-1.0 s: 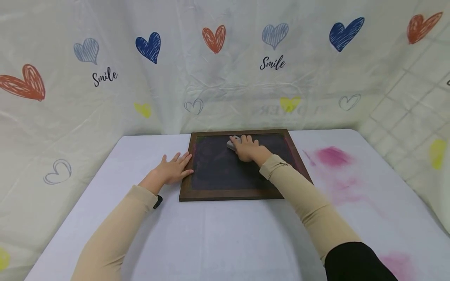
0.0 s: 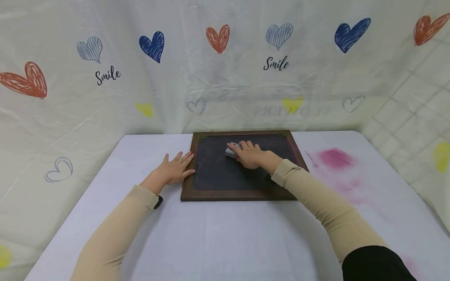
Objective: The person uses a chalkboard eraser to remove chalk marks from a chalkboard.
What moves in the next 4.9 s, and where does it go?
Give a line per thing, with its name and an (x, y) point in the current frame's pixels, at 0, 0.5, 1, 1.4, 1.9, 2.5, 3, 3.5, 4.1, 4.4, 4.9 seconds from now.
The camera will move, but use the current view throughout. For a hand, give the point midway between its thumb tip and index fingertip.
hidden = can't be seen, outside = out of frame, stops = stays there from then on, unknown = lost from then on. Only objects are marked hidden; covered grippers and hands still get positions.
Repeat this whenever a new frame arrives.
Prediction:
gray chalkboard eraser: (233, 151) (264, 139) (223, 147) (216, 153) (262, 140) (248, 142) (212, 168) (227, 155) (267, 139) (261, 139) (226, 150)
right hand: (238, 152) (269, 138) (228, 147) (221, 152) (267, 138) (253, 141) (217, 170) (232, 156) (273, 138) (267, 138) (231, 151)

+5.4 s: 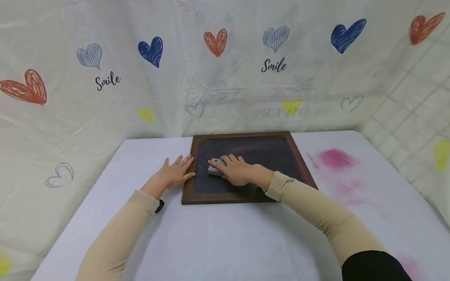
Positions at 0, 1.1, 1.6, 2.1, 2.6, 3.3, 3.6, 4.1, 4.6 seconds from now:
gray chalkboard eraser: (217, 167) (265, 142) (255, 142) (213, 154) (244, 145) (255, 142) (227, 150) (221, 154) (263, 142)
right hand: (221, 170) (272, 140) (259, 141) (219, 154) (250, 144) (261, 141) (233, 149) (227, 155) (269, 141)

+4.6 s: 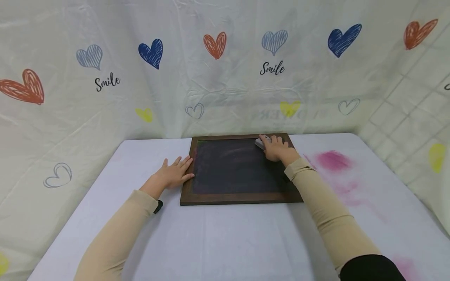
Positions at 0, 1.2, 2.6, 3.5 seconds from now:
gray chalkboard eraser: (262, 144) (245, 159) (306, 143) (330, 156)
right hand: (267, 142) (250, 160) (312, 141) (339, 154)

